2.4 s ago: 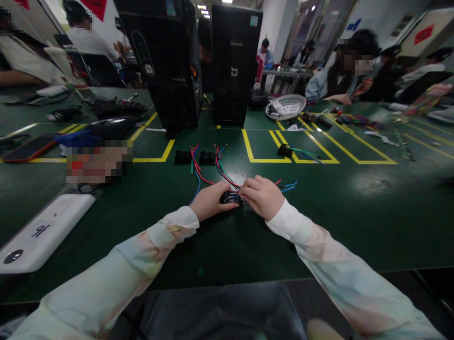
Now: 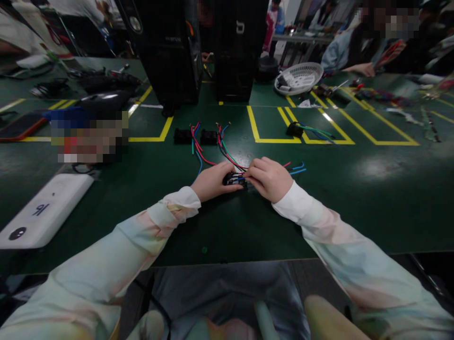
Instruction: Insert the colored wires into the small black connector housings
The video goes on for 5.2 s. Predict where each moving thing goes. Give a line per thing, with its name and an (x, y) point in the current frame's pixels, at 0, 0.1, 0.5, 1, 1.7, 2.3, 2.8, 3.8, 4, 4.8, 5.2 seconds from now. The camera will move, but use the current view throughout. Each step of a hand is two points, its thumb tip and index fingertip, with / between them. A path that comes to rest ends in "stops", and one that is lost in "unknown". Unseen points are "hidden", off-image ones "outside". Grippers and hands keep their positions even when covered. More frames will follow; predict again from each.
blue wire: hidden hidden hidden hidden (291, 168) (294, 164) (291, 164) (288, 162) (286, 162) stops

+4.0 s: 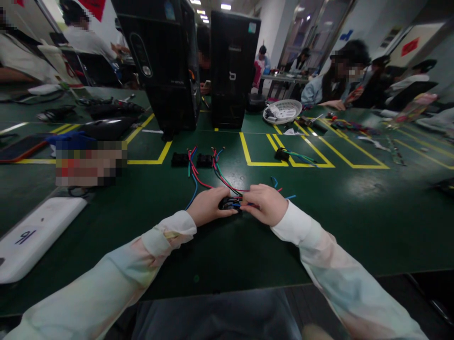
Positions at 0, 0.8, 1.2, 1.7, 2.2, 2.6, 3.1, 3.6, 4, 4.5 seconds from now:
blue wire: (274, 187) (274, 188) (272, 186) (279, 190) (277, 190) (279, 189) (283, 196) (279, 191) (282, 192) (276, 189)

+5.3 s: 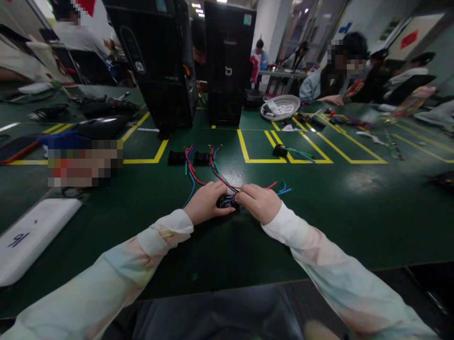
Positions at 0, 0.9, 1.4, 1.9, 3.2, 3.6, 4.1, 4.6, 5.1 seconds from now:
blue wire: (279, 192) (277, 196) (277, 210) (279, 212) (278, 194) (294, 173) (299, 174) (252, 222) (238, 232)
right hand: (238, 199)/(239, 200) (239, 202)/(240, 204) (239, 204)/(240, 207) (239, 204)/(241, 206) (247, 195)/(244, 193) (287, 168)/(278, 160) (286, 165)/(283, 158) (235, 227)/(234, 223) (250, 197)/(247, 199)

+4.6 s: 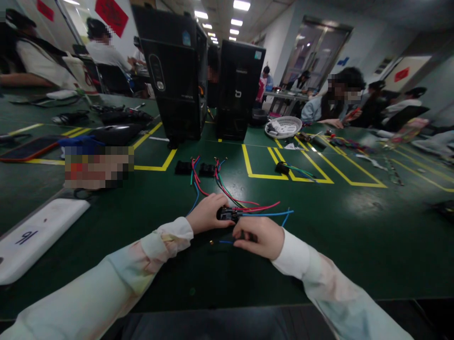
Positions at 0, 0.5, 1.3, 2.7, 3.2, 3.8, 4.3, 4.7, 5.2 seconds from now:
blue wire: (254, 238) (240, 247) stops
right hand: (237, 241)/(236, 237) (252, 212)/(249, 213) (246, 205)/(245, 209) (240, 206)/(239, 208) (241, 212)/(244, 215) (238, 210)/(235, 211) (235, 210)/(234, 213) stops

